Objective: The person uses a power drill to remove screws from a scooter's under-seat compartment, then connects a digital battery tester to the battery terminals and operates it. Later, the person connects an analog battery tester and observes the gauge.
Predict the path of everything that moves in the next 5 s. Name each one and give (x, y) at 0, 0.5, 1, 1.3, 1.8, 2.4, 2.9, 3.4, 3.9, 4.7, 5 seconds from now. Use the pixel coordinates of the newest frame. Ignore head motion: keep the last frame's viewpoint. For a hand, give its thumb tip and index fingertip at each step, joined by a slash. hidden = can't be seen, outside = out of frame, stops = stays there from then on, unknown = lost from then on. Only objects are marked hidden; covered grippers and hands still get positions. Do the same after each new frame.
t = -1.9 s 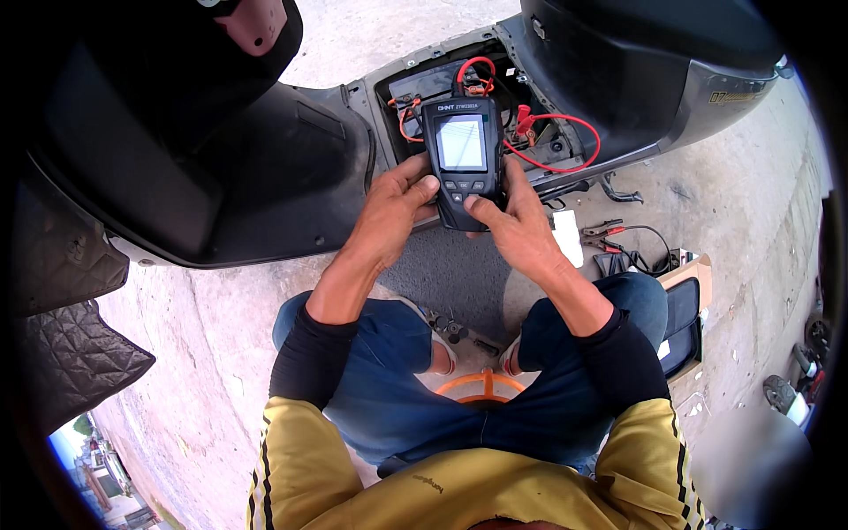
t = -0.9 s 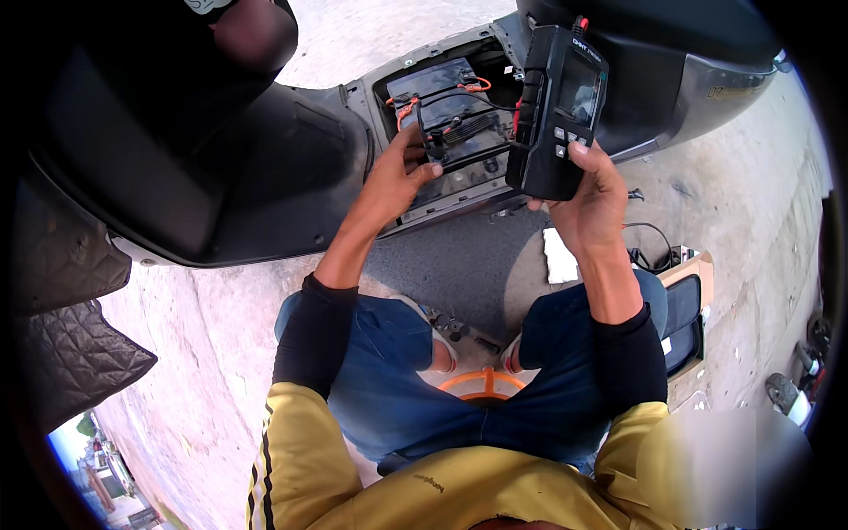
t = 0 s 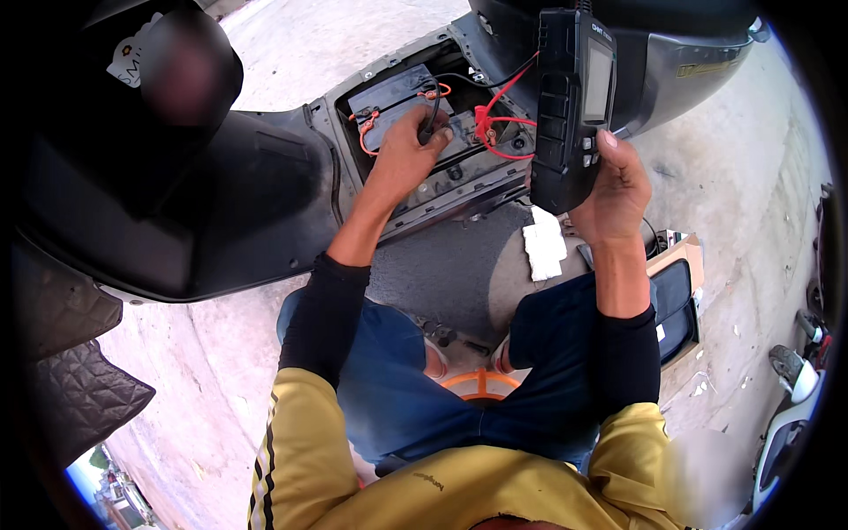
black digital battery tester with leads: (572, 111) (587, 124) (517, 118) (432, 127) (436, 103) (392, 192) (399, 198) (773, 320) (711, 315) (676, 339) (680, 340)
left hand: (438, 137)/(433, 121) (500, 129)/(487, 102) (444, 145)/(458, 130) (467, 257)/(481, 250) (466, 252)/(468, 253) (380, 173)/(398, 150) (415, 170)/(426, 162) (379, 148)/(393, 146) (402, 160)/(389, 159) (446, 131)/(439, 125) (461, 130)/(452, 123)
right hand: (609, 130)/(554, 121) (630, 142)/(575, 120) (583, 147)/(528, 126) (542, 183)/(485, 151) (545, 189)/(497, 141) (459, 221)/(446, 196) (483, 213)/(443, 206) (775, 299)/(763, 263) (713, 308)/(697, 306) (672, 333)/(660, 335) (665, 336)/(659, 350)

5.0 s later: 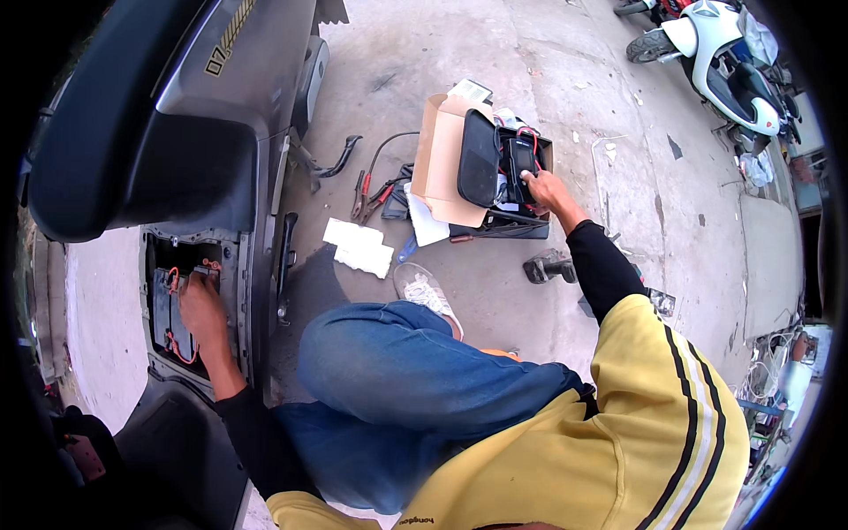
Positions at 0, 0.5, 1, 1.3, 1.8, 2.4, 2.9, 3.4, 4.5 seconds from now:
silver analog battery tester: (468, 93) (468, 93) (468, 93) (452, 98) (423, 57) outside hidden hidden (118, 190)
large black clamp: (359, 196) (359, 196) (359, 196) (359, 196) (359, 196) (359, 196) (359, 196) (359, 196) (361, 383)
left hand: (210, 276)/(203, 279) (205, 284)/(202, 284) (204, 298)/(203, 297) (206, 301)/(205, 297) (206, 293)/(204, 291) (256, 251)/(216, 226) (300, 114)/(172, 101) (165, 440)/(137, 324) (304, 399)/(310, 390)
right hand: (523, 173)/(536, 184) (517, 108)/(532, 113) (441, 102)/(465, 99) (455, 109)/(445, 106) (424, 57)/(478, 45) outside unknown

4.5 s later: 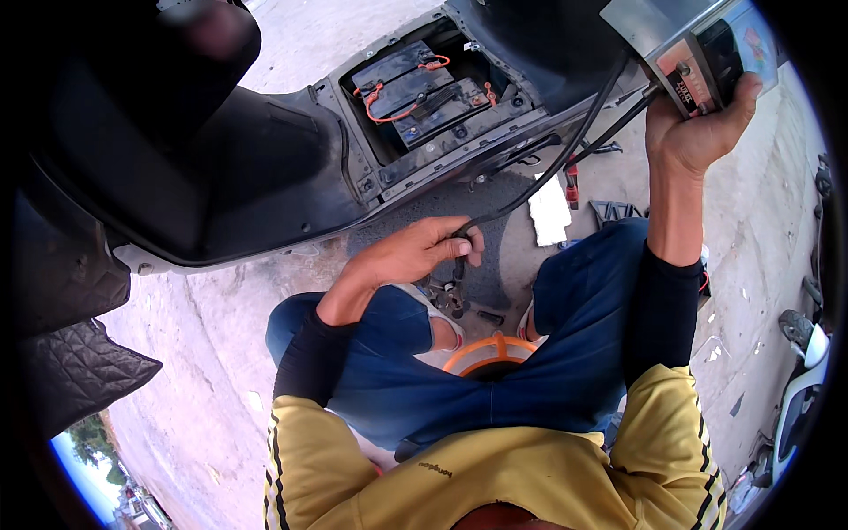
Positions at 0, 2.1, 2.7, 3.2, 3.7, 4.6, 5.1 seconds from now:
silver analog battery tester: (696, 46) (633, 57) (617, 58) (608, 62) (616, 38) (628, 27) (623, 22)
large black clamp: (450, 289) (407, 103) (430, 99) (475, 95) (475, 95) hidden hidden
large red clamp: (571, 183) (571, 183) (571, 183) (571, 183) (523, 194) hidden hidden
left hand: (473, 252)/(477, 252) (392, 73)/(388, 70) (397, 91)/(379, 74) (528, 219)/(501, 172) (533, 175)/(544, 154) (446, 42)/(452, 38) (458, 52)/(447, 39)
right hand: (757, 91)/(719, 42) (712, 83)/(673, 42) (706, 60)/(658, 12) (695, 36)/outside (691, 43)/outside (683, 17)/(617, 1) (676, 17)/(614, 2)

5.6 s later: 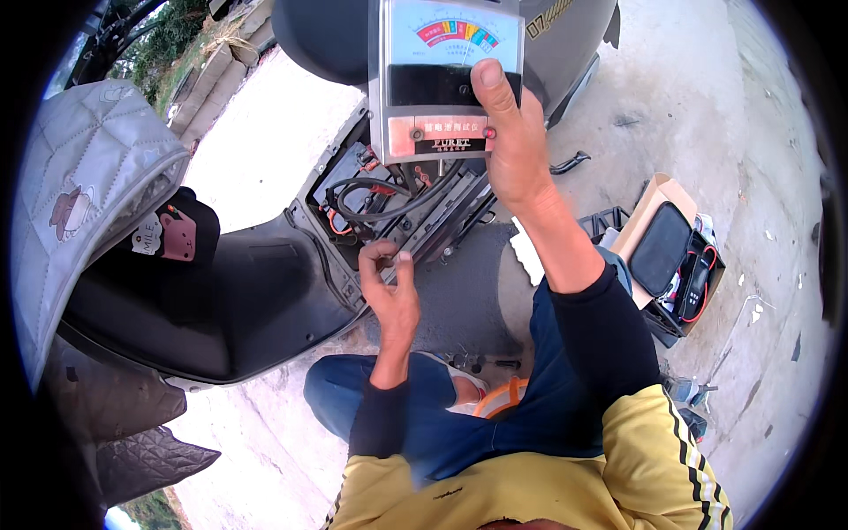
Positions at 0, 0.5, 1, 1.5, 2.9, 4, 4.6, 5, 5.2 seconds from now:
silver analog battery tester: (448, 53) (423, 30) (417, 38) (419, 39) (416, 41) (430, 45) (421, 51) stops
left hand: (401, 252)/(386, 241) (447, 190)/(355, 131) (437, 202)/(361, 152) (429, 201)/(362, 158) (436, 201)/(373, 162) (450, 210)/(381, 161) stops
right hand: (482, 64)/(448, 68) (440, 109)/(450, 61) (430, 119)/(447, 68) (425, 127)/(448, 68) (422, 142)/(454, 69) (417, 152)/(465, 70) (414, 166)/(471, 76) stops

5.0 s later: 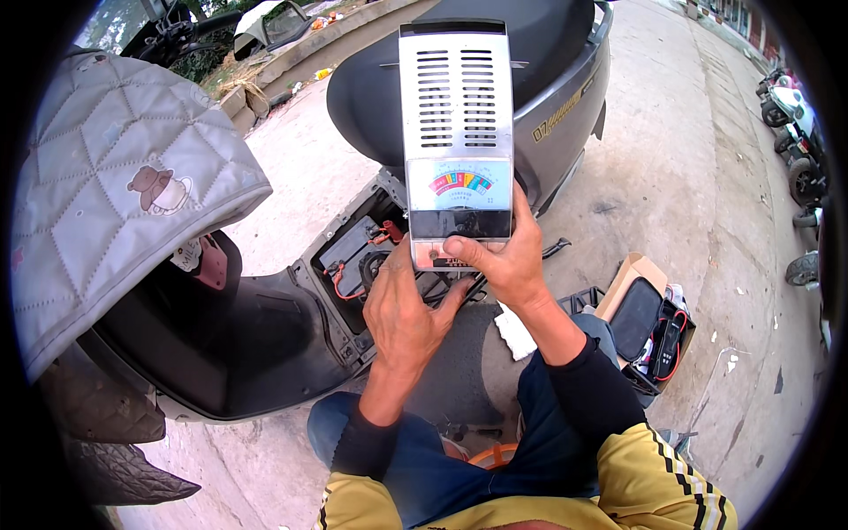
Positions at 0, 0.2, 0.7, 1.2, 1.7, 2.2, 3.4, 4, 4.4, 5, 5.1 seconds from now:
silver analog battery tester: (457, 148) (456, 149) (460, 149) (459, 148) (459, 147) (460, 147) (458, 147) (457, 148) (457, 149) (488, 159) (497, 156)
right hand: (448, 242)/(488, 171) (447, 241)/(488, 172) (448, 240)/(485, 172) (448, 241)/(486, 172) (448, 241)/(486, 172) (447, 243)/(487, 171) (447, 247)/(487, 171) (446, 250)/(488, 170) (444, 252)/(489, 171) (473, 223)/(494, 181) (486, 210)/(496, 181)

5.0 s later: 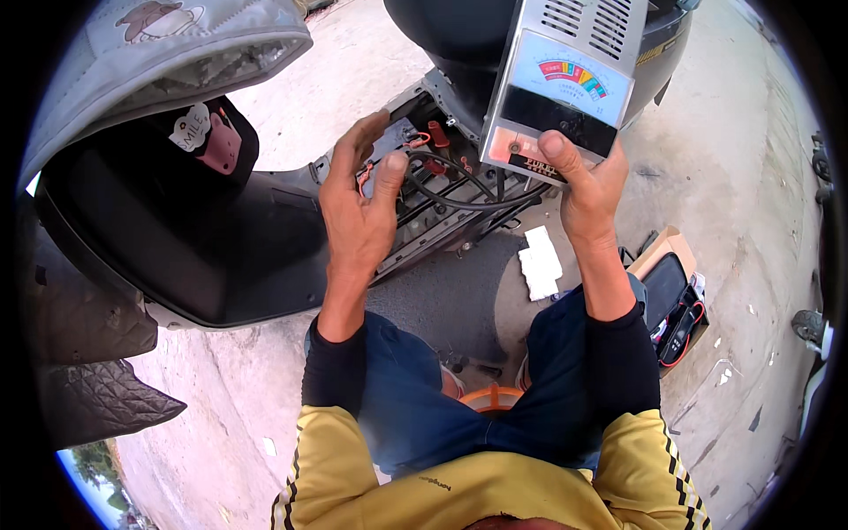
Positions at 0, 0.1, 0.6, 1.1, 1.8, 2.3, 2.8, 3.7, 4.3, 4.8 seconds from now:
silver analog battery tester: (570, 73) (579, 73) (589, 87) (596, 91) (609, 96) (615, 103) (618, 98) (617, 175) (566, 270) (497, 276)
large black clamp: (398, 185) (398, 185) (400, 176) (407, 230) (417, 217) (417, 217) (417, 217) (417, 217) hidden hidden
large red clamp: (436, 143) (436, 143) (436, 143) (436, 143) (436, 143) (455, 154) (451, 155) (470, 282) hidden hidden
left hand: (402, 153)/(380, 122) (350, 151)/(349, 131) (381, 165)/(401, 161) (390, 186)/(410, 189) (438, 171)/(453, 128) (461, 191)/(455, 130) (476, 190)/(456, 130) (459, 318)/(485, 263) (429, 382)/(442, 349) (388, 316)/(390, 303)
right hand: (544, 135)/(567, 100) (561, 125)/(569, 101) (600, 106)/(570, 102) (620, 112)/(584, 92) (647, 113)/(606, 94) (653, 117)/(614, 96) (647, 115)/(617, 94) (632, 218)/(611, 192) (553, 301)/(548, 293) (475, 297)/(490, 299)

